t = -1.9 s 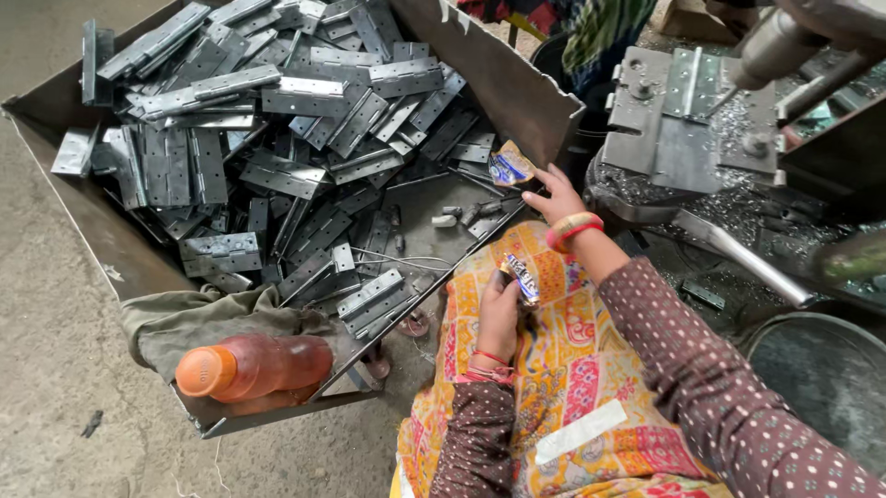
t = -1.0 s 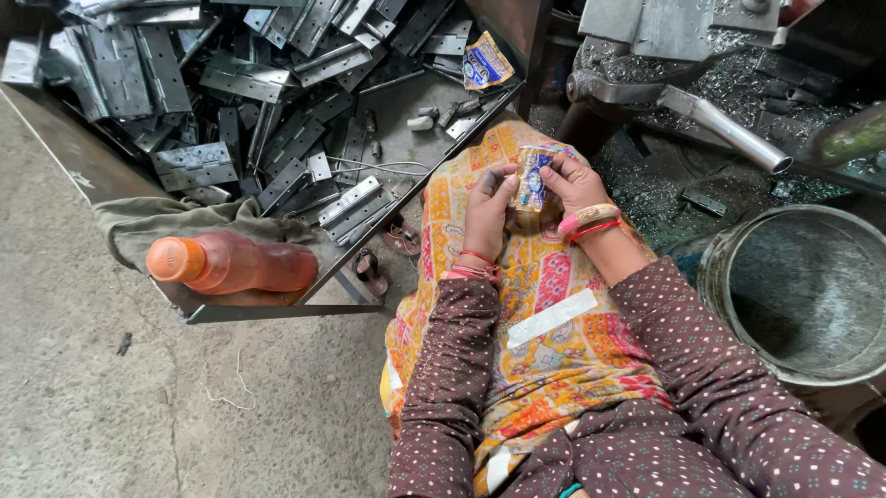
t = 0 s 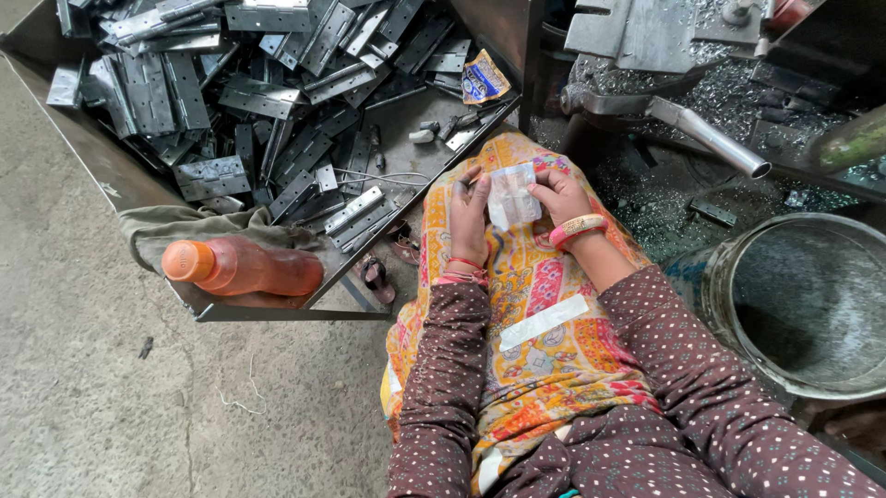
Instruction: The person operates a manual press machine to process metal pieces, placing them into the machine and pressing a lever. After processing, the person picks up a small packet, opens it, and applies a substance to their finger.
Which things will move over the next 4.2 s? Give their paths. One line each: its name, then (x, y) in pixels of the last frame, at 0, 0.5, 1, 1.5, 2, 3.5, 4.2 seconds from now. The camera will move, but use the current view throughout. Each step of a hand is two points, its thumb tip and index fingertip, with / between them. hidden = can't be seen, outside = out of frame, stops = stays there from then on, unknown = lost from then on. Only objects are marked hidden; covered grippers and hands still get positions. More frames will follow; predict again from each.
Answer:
blue and orange wrapper with white inside: (512, 196) (515, 212) (522, 215) (510, 207) (510, 203) stops
left hand: (485, 182)/(483, 173) (511, 189)/(503, 183) (518, 191)/(511, 185) (504, 188)/(503, 184) (496, 181)/(497, 184) (488, 178)/(496, 176) (485, 174)/(490, 177)

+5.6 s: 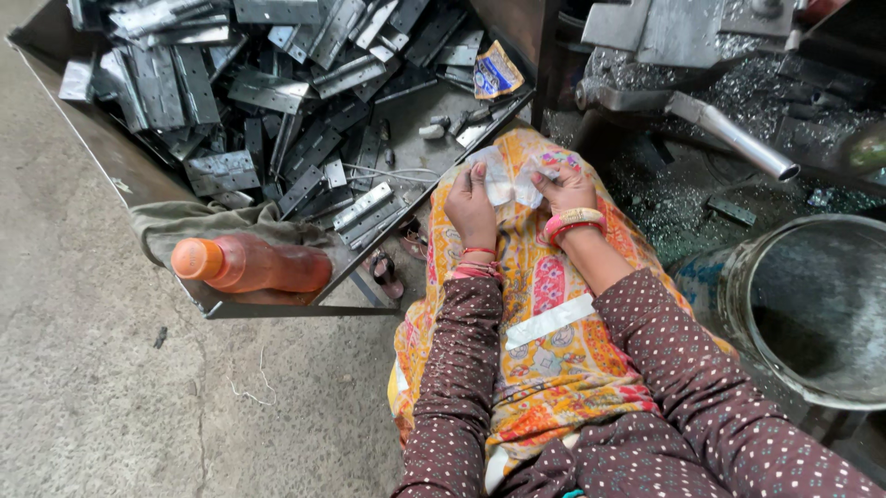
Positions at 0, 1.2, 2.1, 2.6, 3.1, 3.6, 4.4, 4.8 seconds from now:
blue and orange wrapper with white inside: (536, 178) (658, 227) (751, 274) (787, 285) (670, 236) (590, 200) (588, 213) (603, 202)
small torn wrapper piece: (487, 174) hidden hidden hidden (476, 131) (373, 179) stops
left hand: (477, 167)/(480, 168) (637, 238)/(688, 203) (731, 274)/(801, 260) (697, 282)/(736, 257) (475, 154)/(470, 114) (561, 215)/(560, 182) (569, 232)/(565, 181) (568, 255)/(568, 200)
right hand: (536, 173)/(538, 167) (642, 236)/(638, 221) (724, 285)/(722, 266) (809, 304)/(800, 279) (693, 237)/(664, 232) (608, 201)/(588, 195) (617, 211)/(611, 204) (626, 189)/(618, 180)

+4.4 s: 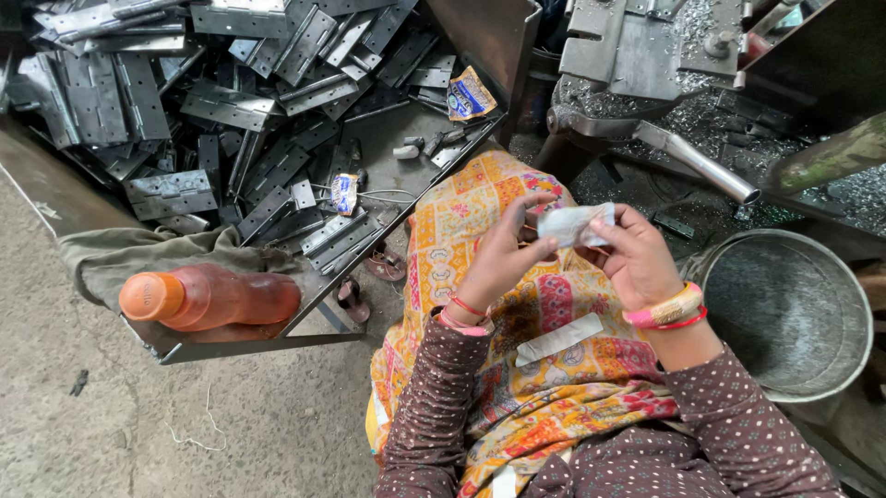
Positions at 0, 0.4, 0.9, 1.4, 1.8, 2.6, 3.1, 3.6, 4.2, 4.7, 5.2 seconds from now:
blue and orange wrapper with white inside: (574, 225) (585, 214) (548, 245) (565, 225) (563, 222) (561, 247) (573, 255) (578, 261) (596, 273) (600, 277) (581, 264)
left hand: (559, 245)/(552, 195) (559, 267)/(561, 214) (546, 238)/(551, 209) (551, 255)/(573, 246) (566, 262)/(570, 252) (551, 250)/(548, 248) (548, 246)/(560, 232) (568, 254)/(571, 251) (596, 288)/(600, 270) (602, 302)/(596, 282) (587, 271)/(592, 267)
right hand: (601, 223)/(595, 216) (607, 201)/(599, 193) (562, 243)/(552, 229) (575, 228)/(577, 224) (580, 230)/(565, 221) (564, 251)/(556, 239) (569, 260)/(567, 249) (603, 252)/(586, 250) (591, 275)/(578, 264) (602, 269)/(594, 267) (600, 267)/(593, 259)

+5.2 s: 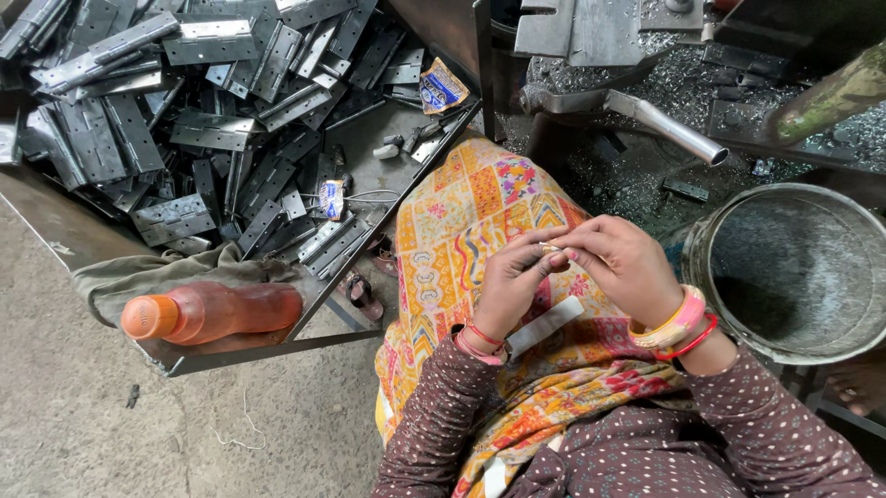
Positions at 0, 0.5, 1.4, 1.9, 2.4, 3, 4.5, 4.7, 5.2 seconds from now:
blue and orange wrapper with white inside: (554, 250) (538, 245) (543, 264) (537, 260) (522, 246) (521, 240) (485, 224) (485, 210) (421, 193)
strip of white tape: hidden hidden hidden hidden hidden hidden outside outside (471, 141)
left hand: (560, 257)/(566, 252) (525, 245)/(542, 238) (544, 274)/(540, 262) (531, 266)/(539, 259) (512, 246)/(526, 233) (516, 244)/(520, 239) (476, 226)/(485, 226) (475, 213)/(483, 213) (417, 207)/(425, 199)
right hand: (573, 252)/(566, 245) (561, 254)/(565, 238) (568, 255)/(570, 244) (557, 253)/(555, 245) (536, 252)/(536, 239) (543, 230)/(542, 232) outside outside (488, 124)/(505, 123)

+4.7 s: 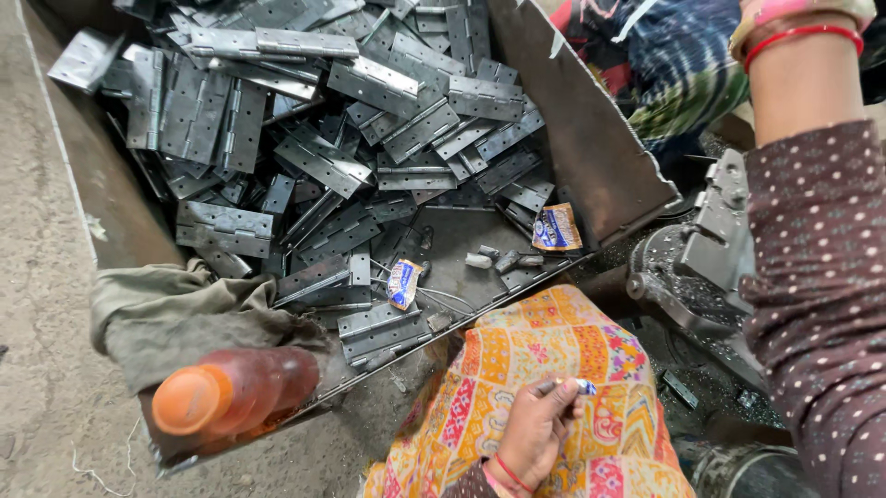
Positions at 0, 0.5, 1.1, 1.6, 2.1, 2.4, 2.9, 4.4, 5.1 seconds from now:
blue and orange wrapper with white inside: (580, 387) (580, 380) (686, 481) outside outside outside outside outside outside
strip of white tape: (635, 19) (684, 382) hidden hidden outside outside outside outside outside
left hand: (569, 385)/(575, 388) (570, 391)/(579, 387) outside/(682, 488) outside outside outside outside outside outside
right hand: outside (717, 382)/(733, 390) outside outside outside outside outside outside outside

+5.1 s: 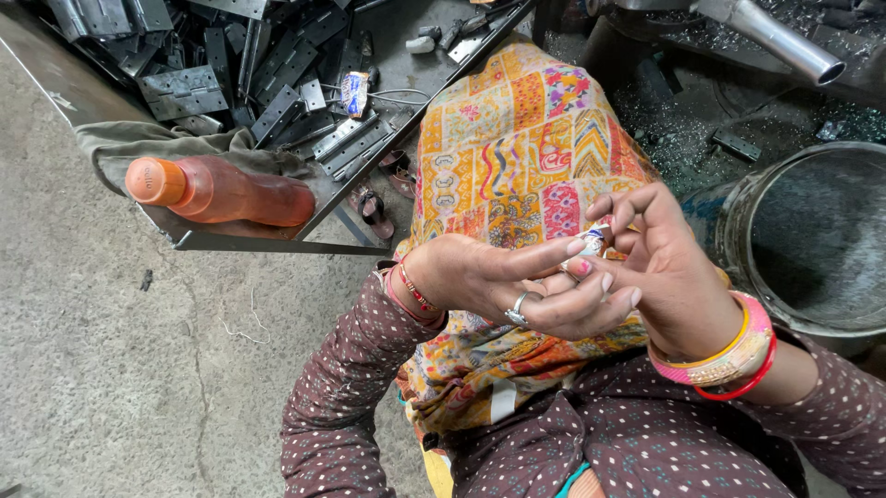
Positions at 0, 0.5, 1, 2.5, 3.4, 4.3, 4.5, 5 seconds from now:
blue and orange wrapper with white inside: (594, 243) (601, 241) (610, 250) (633, 233) (632, 288) (647, 334) (655, 333) (648, 324)
strip of white tape: (576, 266) (586, 270) (598, 275) (617, 287) (606, 296) (597, 303) (603, 317) (606, 282)
left hand: (564, 268)/(612, 282) (564, 257)/(616, 287) (580, 269)/(638, 308) (600, 256)/(616, 237) (621, 366)/(630, 294) (638, 357)/(639, 342) (629, 349)/(640, 342) (623, 342)/(628, 318)
right hand: (591, 264)/(616, 235) (588, 281)/(581, 258) (600, 300)/(600, 253) (626, 298)/(598, 243) (611, 320)/(597, 277) (621, 291)/(626, 251) (646, 276)/(610, 311) (635, 360)/(622, 341)

